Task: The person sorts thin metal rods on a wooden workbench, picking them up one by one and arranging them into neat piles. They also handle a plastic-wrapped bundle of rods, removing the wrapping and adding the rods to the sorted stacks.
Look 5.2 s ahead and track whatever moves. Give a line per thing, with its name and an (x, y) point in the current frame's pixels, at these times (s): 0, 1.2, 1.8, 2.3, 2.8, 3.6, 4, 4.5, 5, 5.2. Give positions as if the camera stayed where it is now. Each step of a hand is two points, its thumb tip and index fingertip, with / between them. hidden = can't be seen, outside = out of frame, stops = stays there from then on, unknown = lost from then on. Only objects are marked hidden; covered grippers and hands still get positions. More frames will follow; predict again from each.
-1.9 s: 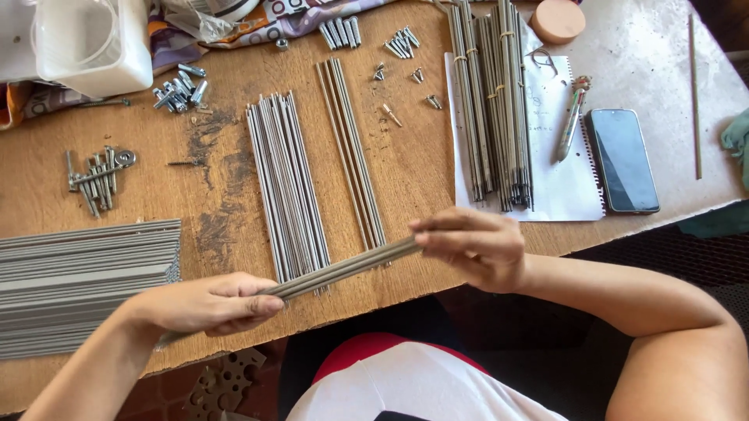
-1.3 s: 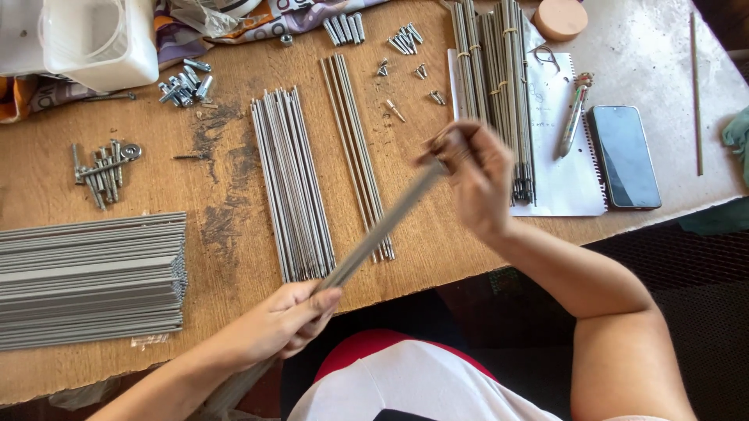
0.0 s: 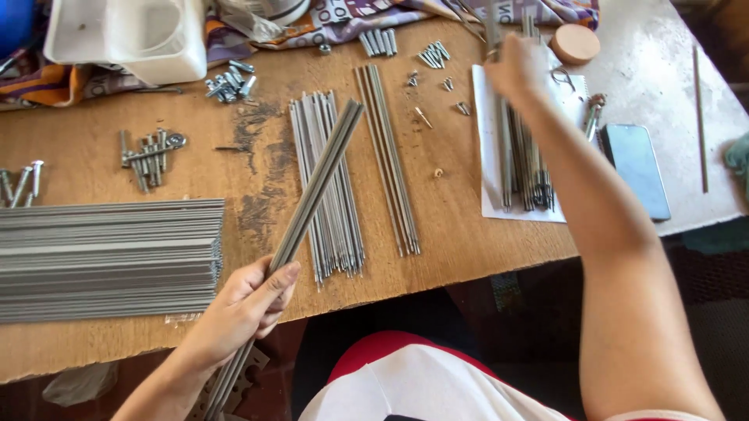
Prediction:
bunch of grey metal rods: (282, 260) (333, 213) (370, 277) (349, 278) (318, 295) (304, 305) (303, 306) (311, 295) (279, 306) (283, 272)
bundle of grey welding rods: (500, 88) (366, 213) (349, 294) (348, 300) (334, 300) (328, 302) (327, 307) (332, 296) (290, 311) (302, 270)
small tan rubber band: hidden (407, 157) hidden hidden (417, 225) hidden hidden hidden hidden hidden
left hand: (295, 270)/(283, 300) (379, 234)/(361, 249) (400, 293)/(378, 313) (378, 292)/(352, 311) (352, 306)/(326, 324) (329, 323)/(310, 335) (327, 325)/(303, 340) (333, 310)/(310, 324) (303, 319)/(280, 336) (307, 277)/(289, 301)
right hand: (494, 60)/(502, 56) (397, 182)/(417, 162) (397, 243)/(407, 243) (387, 242)/(382, 243) (427, 217)/(423, 214) (417, 244)/(414, 210) (421, 229)/(411, 225) (411, 226)/(408, 217) (451, 196)/(454, 194) (442, 169)/(445, 169)

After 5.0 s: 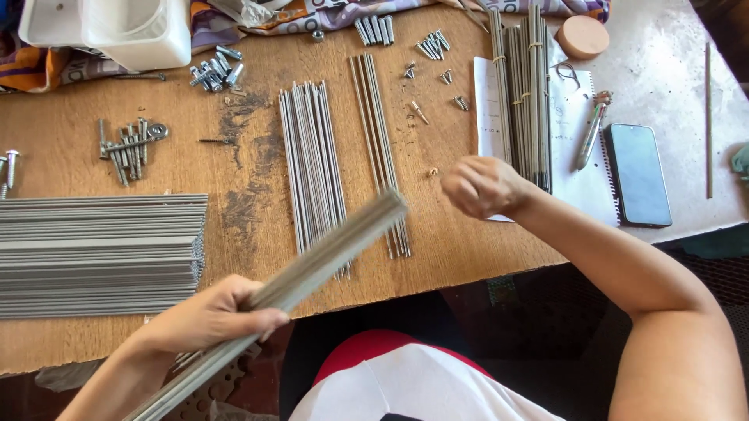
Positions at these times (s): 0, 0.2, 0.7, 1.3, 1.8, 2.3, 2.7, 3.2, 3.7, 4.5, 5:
bunch of grey metal rods: (263, 304) (269, 268) (284, 243) (194, 183) (196, 162) (189, 185) (208, 192) (194, 178) (206, 179) (216, 187) (238, 178)
bundle of grey welding rods: (272, 311) (286, 268) (309, 246) (225, 197) (216, 160) hidden hidden hidden hidden hidden hidden
bundle of grey welding rods: (503, 99) (503, 99) (503, 99) (503, 99) (503, 99) (503, 99) (503, 99) (503, 99) (508, 108) (427, 86) (253, 147)
left hand: (287, 317)/(263, 335) (293, 274)/(274, 298) (309, 270)/(285, 291) (217, 198)/(235, 219) (204, 198)/(236, 197) (275, 206)/(263, 209) (274, 180)/(254, 197) (253, 167)/(251, 208) (263, 173)/(256, 211) (274, 188)/(274, 212) (290, 201)/(293, 198)
right hand: (447, 192)/(451, 190) (438, 163)/(442, 164) (359, 158)/(319, 152) (163, 106)/(163, 105) (165, 164)/(152, 148) (103, 208)/(76, 115) outside (229, 108)/(232, 54) (497, 60)/(512, 50) outside (262, 11)/(230, 6)

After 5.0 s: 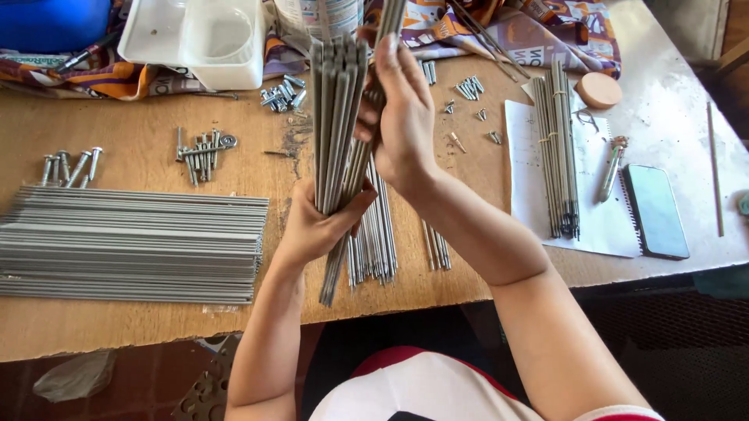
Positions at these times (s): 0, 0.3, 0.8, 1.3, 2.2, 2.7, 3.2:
bunch of grey metal rods: (330, 175) (343, 171) (364, 180) (382, 180) (404, 188) stops
bundle of grey welding rods: (362, 146) (380, 151) (404, 155) (416, 160) (435, 159) (431, 145) (435, 148)
left hand: (372, 197)/(370, 197) (380, 199)/(384, 197) (395, 206)/(398, 201) (407, 202)/(404, 201) (420, 213)/(423, 207) (414, 201)/(417, 197) (416, 205)/(418, 202)
right hand: (387, 47)/(360, 42) outside/(460, 11) (444, 29)/(444, 47) (507, 25)/(484, 42) (506, 24)/(485, 56) unknown

